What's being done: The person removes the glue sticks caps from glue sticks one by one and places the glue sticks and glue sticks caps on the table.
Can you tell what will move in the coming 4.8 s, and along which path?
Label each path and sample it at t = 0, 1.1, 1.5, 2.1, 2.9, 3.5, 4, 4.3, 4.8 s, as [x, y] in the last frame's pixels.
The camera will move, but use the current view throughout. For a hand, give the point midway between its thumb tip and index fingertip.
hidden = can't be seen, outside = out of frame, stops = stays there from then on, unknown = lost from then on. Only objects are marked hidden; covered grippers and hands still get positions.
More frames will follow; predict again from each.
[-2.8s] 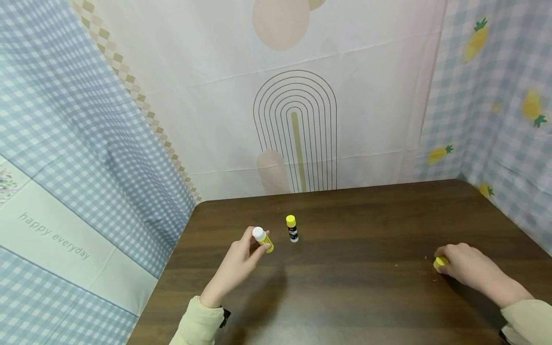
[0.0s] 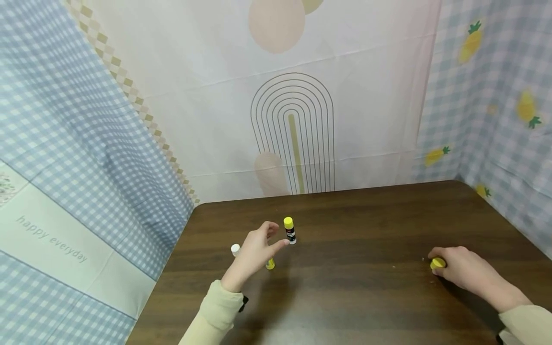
dark blue glue stick: [291, 234] [291, 231] [293, 232] [298, 232] [306, 215] [302, 222] [308, 229] [320, 234] [325, 243]
yellow glue stick cap: [288, 221] [289, 222] [291, 222] [296, 221] [305, 199] [313, 220] [319, 228] [332, 234] [338, 243]
left hand: [286, 233] [298, 229] [299, 231] [305, 231] [313, 216] [302, 224] [304, 228] [317, 233] [325, 241]
right hand: [431, 264] [431, 265] [431, 264] [432, 264] [428, 261] [392, 245] [369, 237] [334, 232] [334, 248]

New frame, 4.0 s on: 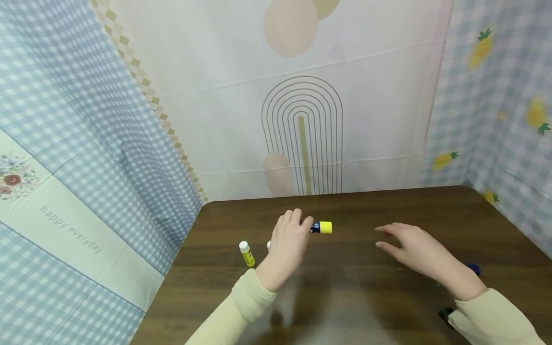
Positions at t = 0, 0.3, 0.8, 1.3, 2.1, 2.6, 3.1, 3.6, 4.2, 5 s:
dark blue glue stick: [315, 227] [327, 233] [332, 242] [332, 242] [329, 246] [329, 252] stops
yellow glue stick cap: [326, 227] [339, 233] [345, 242] [345, 243] [343, 247] [343, 252] stops
left hand: [311, 227] [324, 231] [332, 240] [332, 243] [329, 246] [329, 250] stops
right hand: [375, 237] [341, 230] [340, 246] [340, 242] [340, 248] [339, 253] stops

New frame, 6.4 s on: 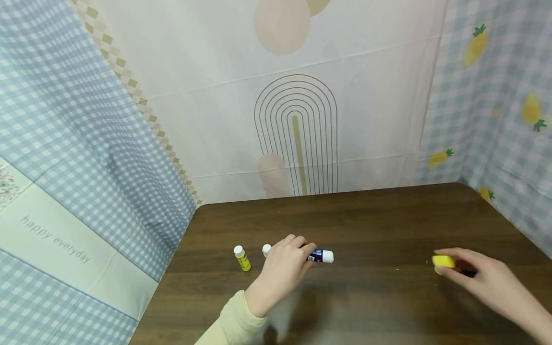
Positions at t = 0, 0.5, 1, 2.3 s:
yellow glue stick cap: [443, 262] [474, 289] [473, 292] hidden
right hand: [435, 261] [468, 292] [466, 296] unknown

